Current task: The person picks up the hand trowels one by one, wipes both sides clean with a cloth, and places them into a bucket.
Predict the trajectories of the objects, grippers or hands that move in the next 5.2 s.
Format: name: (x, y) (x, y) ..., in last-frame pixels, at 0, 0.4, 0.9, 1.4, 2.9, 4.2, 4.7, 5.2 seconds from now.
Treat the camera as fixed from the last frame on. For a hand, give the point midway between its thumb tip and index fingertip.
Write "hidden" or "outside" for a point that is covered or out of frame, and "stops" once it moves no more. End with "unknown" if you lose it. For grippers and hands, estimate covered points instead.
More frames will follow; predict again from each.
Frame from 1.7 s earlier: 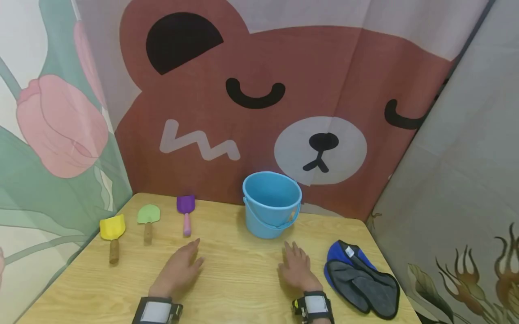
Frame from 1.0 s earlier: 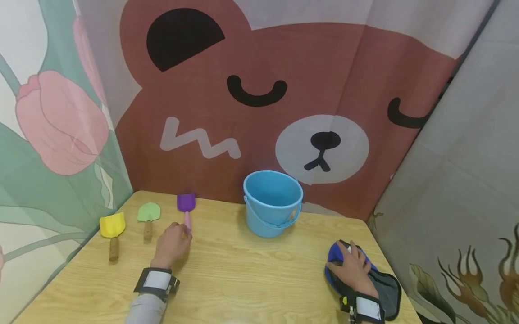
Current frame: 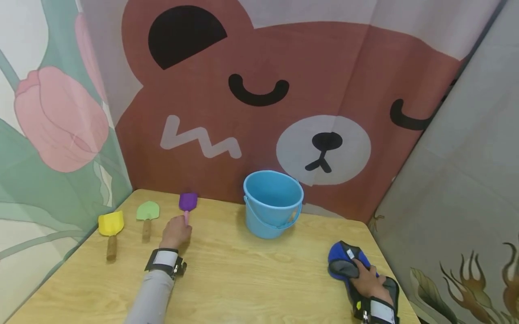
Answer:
purple trowel with pink handle: (187, 210) (191, 213) (191, 215) (193, 215) (244, 241) (243, 240) stops
blue and gray cloth: (357, 274) (348, 269) (341, 268) (327, 262) (292, 240) (261, 246) (260, 245) (263, 242)
left hand: (188, 229) (181, 233) (181, 231) (183, 229) (232, 244) (242, 243) stops
right hand: (354, 271) (356, 269) (350, 268) (338, 260) (299, 238) (258, 243) stops

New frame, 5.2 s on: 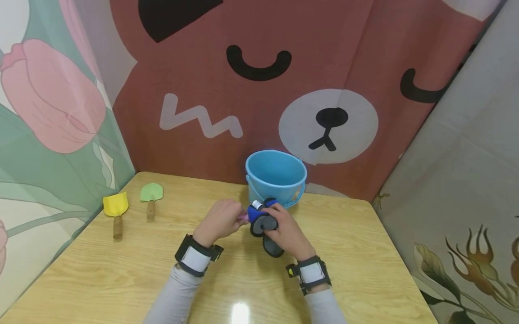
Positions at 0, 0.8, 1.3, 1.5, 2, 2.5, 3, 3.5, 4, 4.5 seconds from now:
blue and gray cloth: (265, 223) (266, 220) (269, 222) (270, 221) (274, 220) (276, 219) (278, 219) (281, 217) (279, 213) (265, 216)
right hand: (262, 221) (265, 218) (268, 219) (269, 220) (274, 219) (277, 219) (280, 219) (285, 217) (286, 206) (267, 214)

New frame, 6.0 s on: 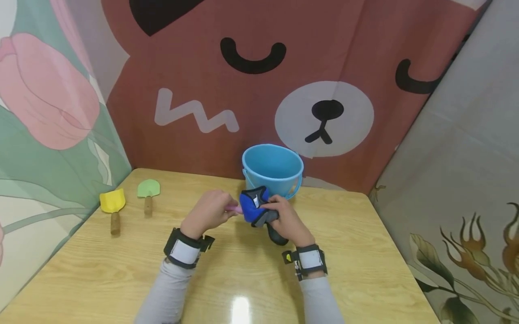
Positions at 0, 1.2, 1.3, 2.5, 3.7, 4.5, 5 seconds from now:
blue and gray cloth: (260, 211) (272, 208) (272, 208) (257, 212) (259, 212) (261, 211) (268, 209)
right hand: (265, 213) (280, 210) (281, 210) (265, 214) (267, 215) (270, 213) (280, 212)

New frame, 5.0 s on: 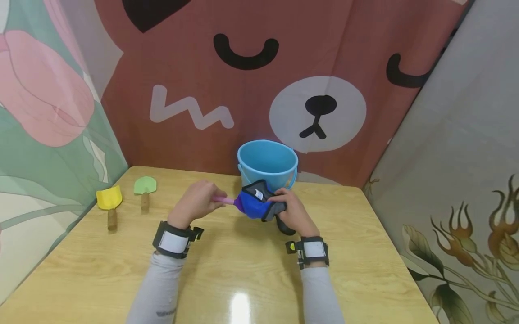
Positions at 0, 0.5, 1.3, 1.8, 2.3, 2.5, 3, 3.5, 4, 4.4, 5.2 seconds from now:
right hand: (275, 206) (274, 197) (259, 206) (259, 207) (262, 208) (265, 208) (267, 208) (278, 206) (284, 202) (279, 198) (265, 204)

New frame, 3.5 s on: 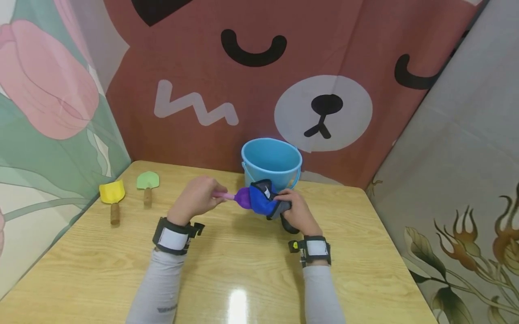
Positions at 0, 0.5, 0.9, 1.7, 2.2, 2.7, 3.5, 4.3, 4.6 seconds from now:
purple trowel with pink handle: (239, 197) (239, 197) (240, 199) (237, 199) (235, 199) (237, 199) (240, 196) (239, 177) (256, 180)
blue and gray cloth: (268, 201) (274, 199) (271, 197) (259, 202) (256, 204) (257, 204) (266, 203) (275, 198) (275, 199)
left hand: (229, 197) (229, 198) (230, 199) (241, 203) (240, 202) (239, 203) (230, 198) (225, 183) (242, 185)
right hand: (281, 205) (287, 201) (283, 197) (269, 203) (265, 206) (268, 208) (278, 207) (285, 201) (280, 195)

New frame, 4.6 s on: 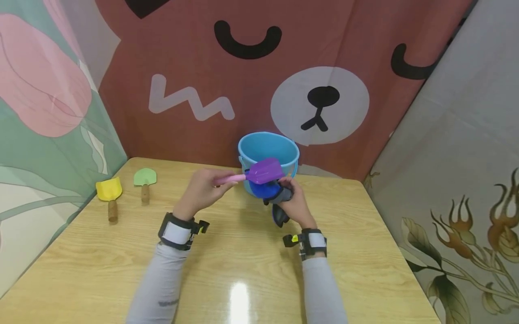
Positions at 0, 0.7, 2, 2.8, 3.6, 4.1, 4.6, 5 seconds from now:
purple trowel with pink handle: (252, 175) (259, 180) (257, 187) (251, 187) (246, 182) (256, 184) stops
left hand: (239, 180) (247, 188) (248, 193) (240, 194) (235, 188) (246, 190) stops

